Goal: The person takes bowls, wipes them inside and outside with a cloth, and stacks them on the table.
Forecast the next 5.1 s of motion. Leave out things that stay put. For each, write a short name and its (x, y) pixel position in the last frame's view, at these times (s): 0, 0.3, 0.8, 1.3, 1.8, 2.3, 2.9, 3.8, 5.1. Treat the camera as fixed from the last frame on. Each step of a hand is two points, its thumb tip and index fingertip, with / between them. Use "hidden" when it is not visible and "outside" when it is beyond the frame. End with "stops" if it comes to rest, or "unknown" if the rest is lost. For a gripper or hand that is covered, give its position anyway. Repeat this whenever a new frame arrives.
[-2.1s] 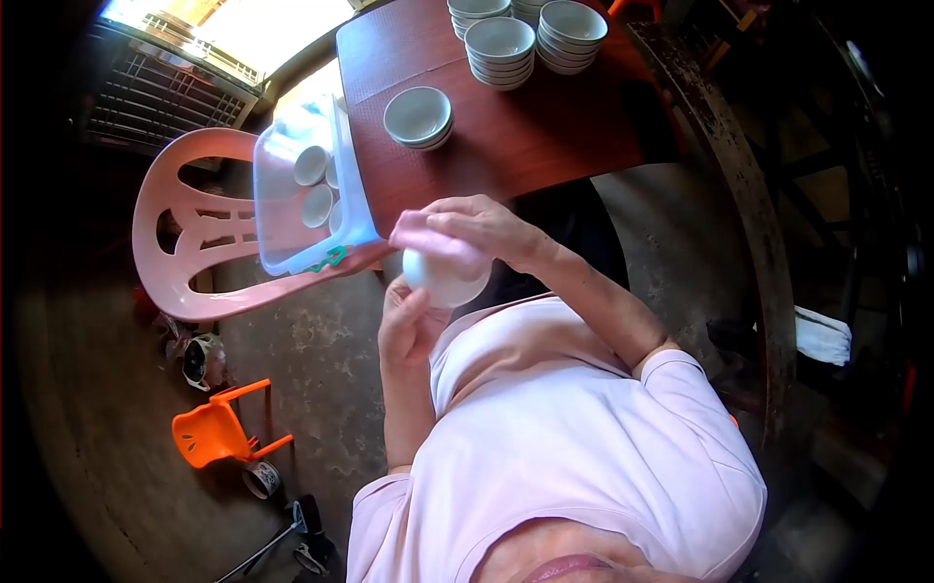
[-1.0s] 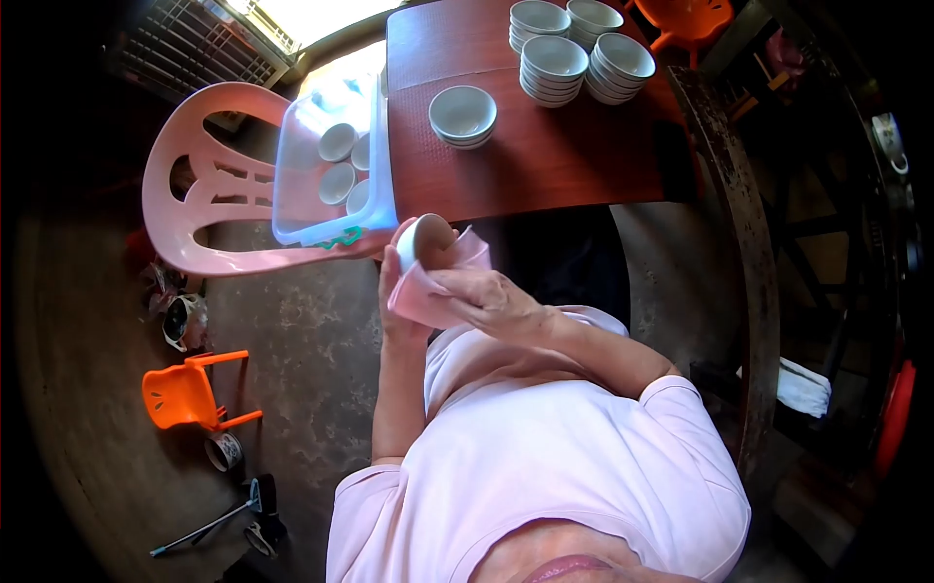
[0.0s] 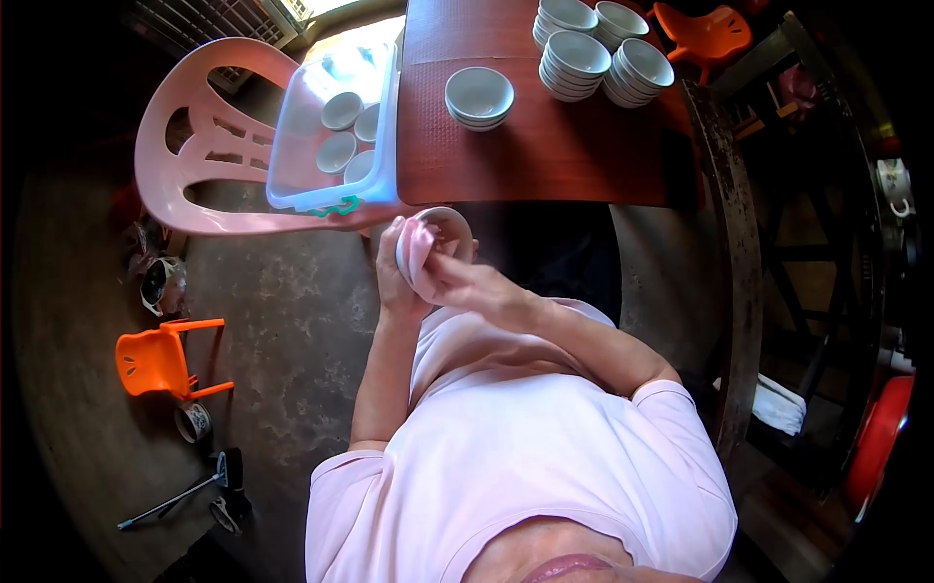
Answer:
pink cloth: (420, 254) (419, 268) (458, 245) (442, 253) (459, 259) (434, 263) (423, 279) (438, 264) (444, 259)
white ceramic bowl: (435, 248) (426, 254) (428, 240) (423, 230) (436, 229) (418, 246) (424, 247) (424, 252) (427, 227)
left hand: (395, 222)/(435, 224) (401, 220)/(442, 221) (399, 230)/(411, 200) (405, 229)/(414, 206) (432, 243)/(430, 197) (398, 232)/(416, 206) (388, 220)/(420, 210) (395, 221)/(426, 207) (369, 206)/(427, 202)
right hand: (450, 309)/(418, 269) (450, 306)/(424, 282) (464, 214)/(429, 229) (440, 242)/(428, 244) (441, 256)/(435, 251) (448, 286)/(415, 255) (432, 294)/(422, 279) (432, 259)/(416, 252) (450, 280)/(436, 265)

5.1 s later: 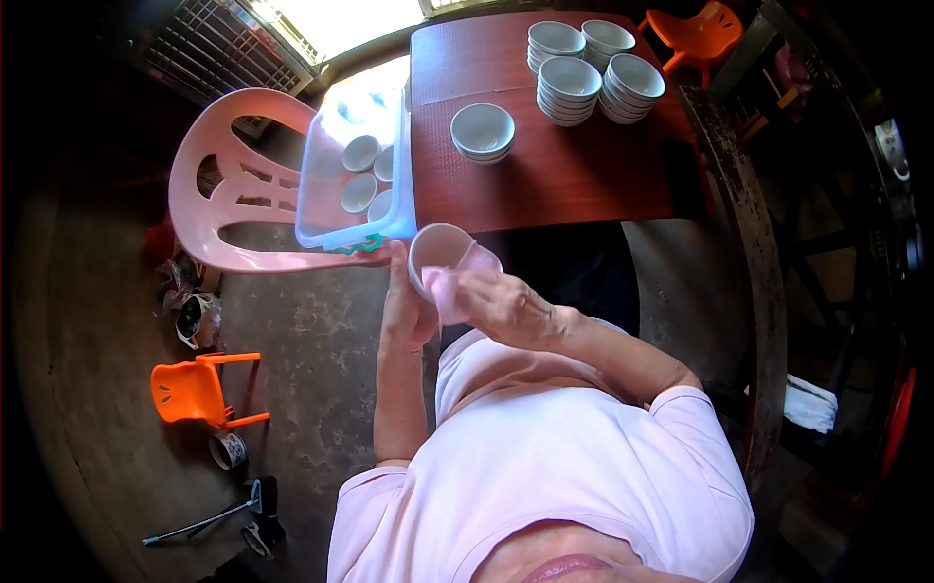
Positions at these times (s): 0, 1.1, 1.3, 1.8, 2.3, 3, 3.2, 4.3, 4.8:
pink cloth: (455, 286) (475, 274) (484, 259) (482, 268) (454, 303) (466, 276) (450, 289) (438, 318) (473, 254)
white ceramic bowl: (441, 258) (454, 260) (457, 255) (455, 267) (461, 275) (443, 273) (439, 264) (429, 282) (441, 261)
left hand: (387, 242)/(440, 236) (429, 261)/(452, 239) (467, 290)/(449, 230) (456, 314)/(439, 227) (428, 252)/(458, 243) (419, 259)/(440, 236) (410, 260)/(426, 237) (398, 256)/(439, 247) (428, 256)/(429, 226)
right hand: (464, 305)/(447, 291) (469, 302)/(466, 277) (479, 264)/(466, 252) (477, 272)/(466, 260) (457, 330)/(456, 315) (465, 288)/(449, 278) (451, 323)/(443, 307) (451, 334)/(434, 313) (484, 243)/(453, 258)

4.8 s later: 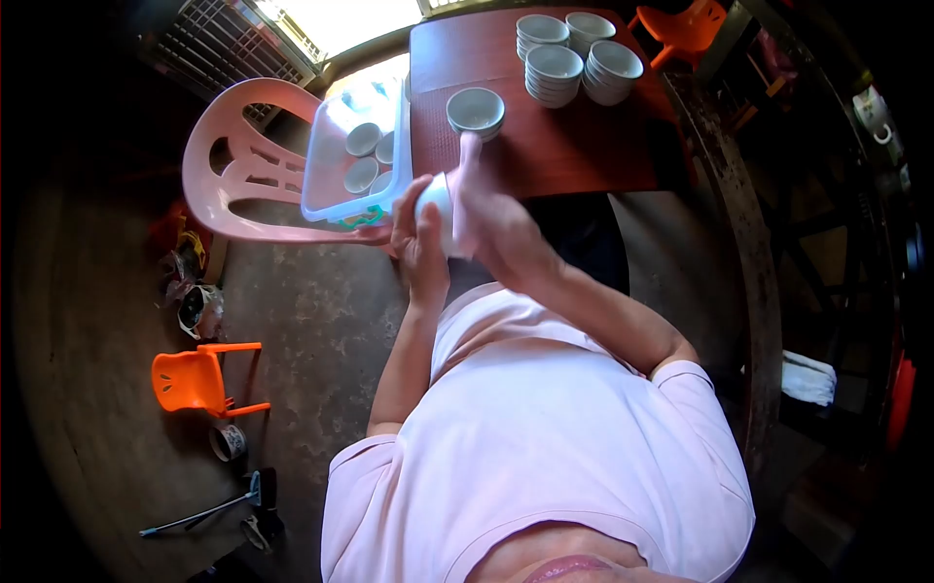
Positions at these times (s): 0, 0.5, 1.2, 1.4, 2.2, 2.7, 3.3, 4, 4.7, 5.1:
pink cloth: (464, 197) (516, 162) (515, 159) (488, 159) (480, 151) (487, 134) (524, 144) (584, 221) (598, 224) (597, 220)
white ceramic bowl: (436, 211) (487, 178) (489, 179) (489, 195) (511, 183) (507, 178) (517, 174) (467, 95) (473, 106) (473, 106)
left hand: (425, 204)/(426, 182) (508, 190)/(484, 152) (471, 168)/(484, 161) (507, 211)/(484, 167) (513, 204)/(517, 195) (508, 209)/(512, 188) (524, 212)/(533, 191) (471, 120)/(482, 111) (486, 121)/(484, 90) (380, 179)/(377, 181)
right hand: (473, 185)/(446, 202) (513, 167)/(497, 174) (513, 164)/(500, 160) (493, 166)/(482, 175) (484, 156)/(472, 152) (504, 125)/(475, 135) (536, 140)/(506, 144) (597, 197)/(575, 200) (616, 193)/(598, 191) (614, 186)/(603, 185)

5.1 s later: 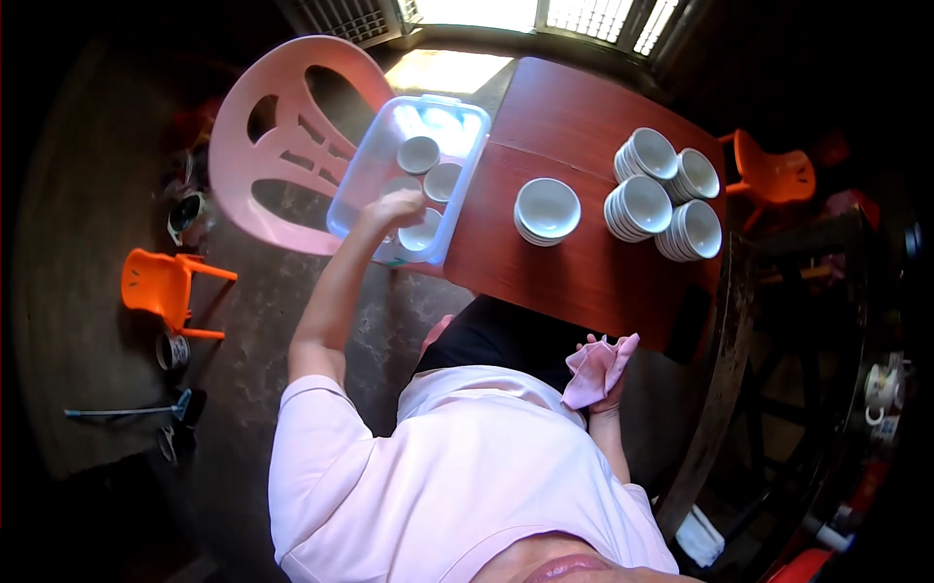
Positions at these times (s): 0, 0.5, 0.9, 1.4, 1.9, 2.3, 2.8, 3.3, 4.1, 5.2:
pink cloth: (597, 370) (599, 369) (592, 371) (481, 293) (528, 299) (525, 307) (528, 320) (540, 338) (557, 286) (534, 314)
white ceramic bowl: (419, 230) (422, 227) (412, 226) (449, 256) (503, 300) (562, 349) (565, 357) (559, 343) (551, 322) (545, 352)
left hand: (420, 219)/(416, 217) (425, 252)/(425, 250) (422, 235)/(420, 232) (494, 314)/(496, 302) (532, 345)/(538, 310) (538, 340)/(546, 298) (540, 345)/(548, 309) (537, 353)/(564, 301) (539, 347)/(547, 328) (516, 346)/(536, 315)
right hand: (628, 348)/(620, 343) (631, 347)/(614, 342) (618, 349)/(609, 334) (485, 314)/(496, 280) (548, 293)/(548, 287) (546, 305)/(551, 292) (543, 317)/(539, 290) (561, 326)/(536, 305) (580, 293)/(557, 269) (558, 299)/(534, 284)

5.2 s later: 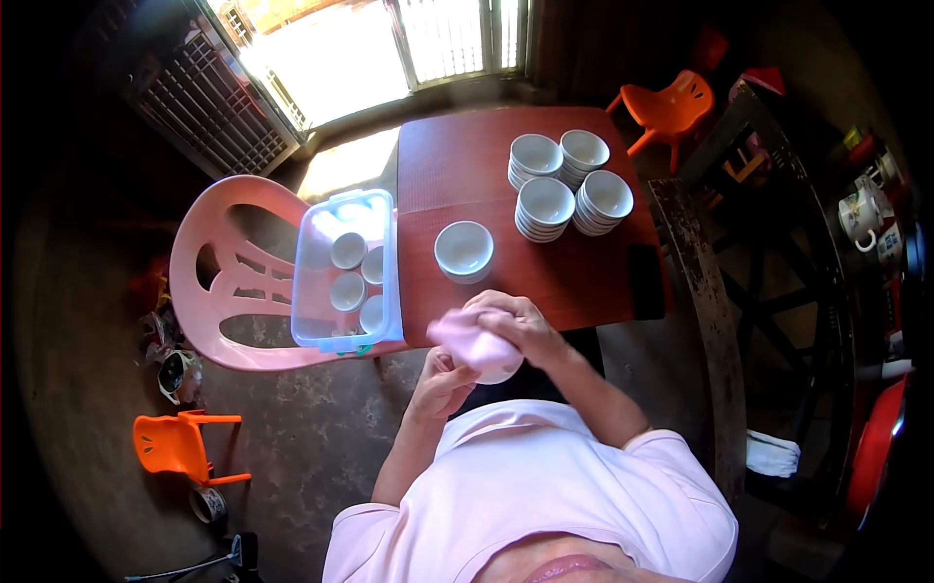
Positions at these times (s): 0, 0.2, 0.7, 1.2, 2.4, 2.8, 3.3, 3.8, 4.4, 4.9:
pink cloth: (474, 340) (506, 299) (481, 320) (453, 354) (505, 310) (480, 336) (482, 324) (479, 341) (496, 310) (480, 309)
white ceramic bowl: (496, 366) (485, 328) (475, 347) hidden (478, 332) (510, 358) (483, 336) (459, 316) (486, 355) (483, 349)
left hand: (471, 372)/(481, 340) (494, 370)/(494, 344) (485, 377)/(483, 333) (494, 372)/(487, 339) (444, 339)/(464, 310) (478, 368)/(494, 325) (435, 335)/(457, 305) (432, 341)/(453, 320) (491, 355)/(490, 328) (500, 364)/(497, 351)
right hand: (486, 318)/(464, 316) (511, 299)/(483, 292) (487, 328)/(473, 301) (467, 347)/(457, 322) (505, 320)/(500, 285) (495, 313)/(470, 317) (494, 320)/(483, 289) (481, 353)/(473, 335) (508, 329)/(497, 293) (501, 314)/(484, 286)

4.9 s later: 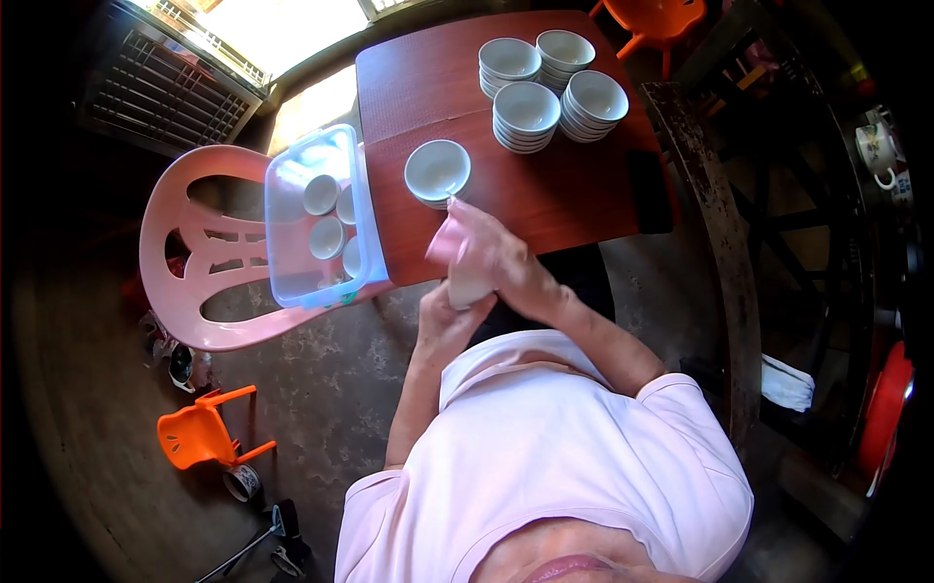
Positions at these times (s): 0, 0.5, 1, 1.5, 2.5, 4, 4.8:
pink cloth: (455, 240) (449, 267) (485, 266) (480, 246) (484, 238) stops
white ceramic bowl: (470, 284) (476, 293) (482, 302) (472, 285) (483, 280) stops
left hand: (491, 299)/(486, 284) (472, 304)/(465, 283) (486, 337)/(486, 317) (477, 303)/(471, 274) (479, 288)/(476, 270) (463, 276)/(457, 268) (464, 274)/(461, 264)
right hand: (481, 244)/(458, 212) (450, 306)/(433, 287) (472, 262)/(476, 282) (490, 235)/(475, 256) (478, 243)/(473, 249) (478, 230)/(479, 254) (484, 238)/(482, 254)

